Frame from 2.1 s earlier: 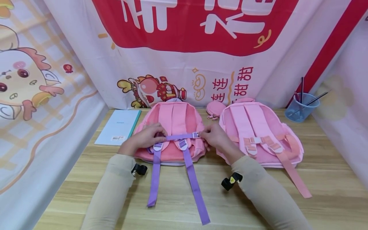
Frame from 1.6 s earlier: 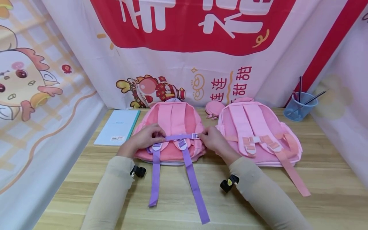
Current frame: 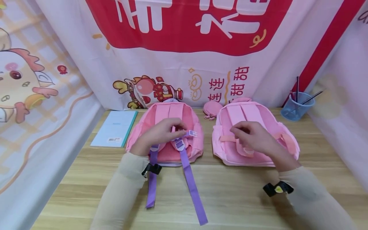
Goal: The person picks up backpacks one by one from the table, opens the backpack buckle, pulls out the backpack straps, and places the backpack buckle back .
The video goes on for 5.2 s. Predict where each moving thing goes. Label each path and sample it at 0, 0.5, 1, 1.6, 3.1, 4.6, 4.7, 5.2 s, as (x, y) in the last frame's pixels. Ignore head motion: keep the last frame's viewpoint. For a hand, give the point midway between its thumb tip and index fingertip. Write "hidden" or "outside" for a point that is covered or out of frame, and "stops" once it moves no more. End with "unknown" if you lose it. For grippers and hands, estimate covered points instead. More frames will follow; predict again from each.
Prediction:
left hand: (184, 132) (217, 137) (233, 139) (240, 139) (246, 139) (243, 137) stops
right hand: (227, 131) (259, 135) (257, 136) (251, 142) (254, 139) (267, 137) (267, 138) (259, 137)

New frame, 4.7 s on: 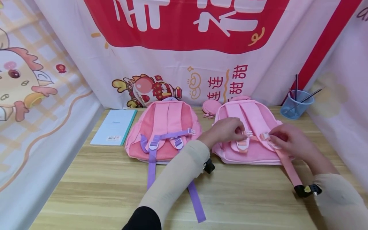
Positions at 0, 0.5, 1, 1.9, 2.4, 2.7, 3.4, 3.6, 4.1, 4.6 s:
left hand: (241, 136) (242, 133) (242, 129) (241, 126) (242, 126) (241, 125) (242, 125) (242, 125) (242, 126) (242, 129)
right hand: (265, 137) (257, 136) (248, 134) (252, 124) (251, 124) stops

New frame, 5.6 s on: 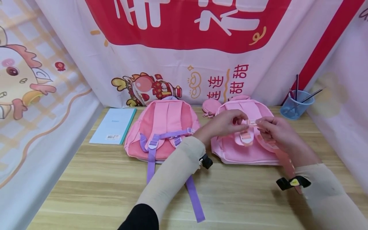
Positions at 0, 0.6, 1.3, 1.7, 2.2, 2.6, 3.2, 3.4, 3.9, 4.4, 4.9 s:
left hand: (244, 125) (244, 124) (245, 125) (245, 125) (245, 123) (246, 123) (247, 124) (248, 120) (251, 121) stops
right hand: (252, 121) (254, 124) (250, 122) (252, 122) (254, 121) (255, 122) (259, 119) (259, 118) (259, 121) (259, 124) (254, 122)

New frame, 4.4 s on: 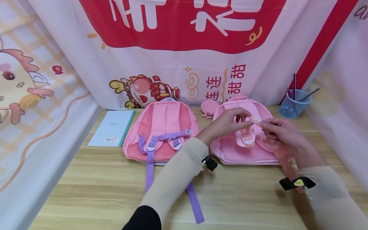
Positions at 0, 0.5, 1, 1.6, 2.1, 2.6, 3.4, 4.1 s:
right hand: (256, 124) (252, 122) (255, 123) (254, 120) (254, 120) (260, 117) (258, 120) (259, 122)

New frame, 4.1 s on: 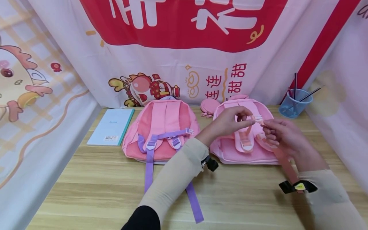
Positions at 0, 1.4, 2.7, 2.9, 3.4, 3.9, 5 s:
left hand: (250, 120) (250, 122) (251, 127) (250, 128) (249, 129) (248, 130) (249, 132)
right hand: (259, 122) (254, 121) (258, 121) (257, 121) (261, 120) (270, 121) (279, 119)

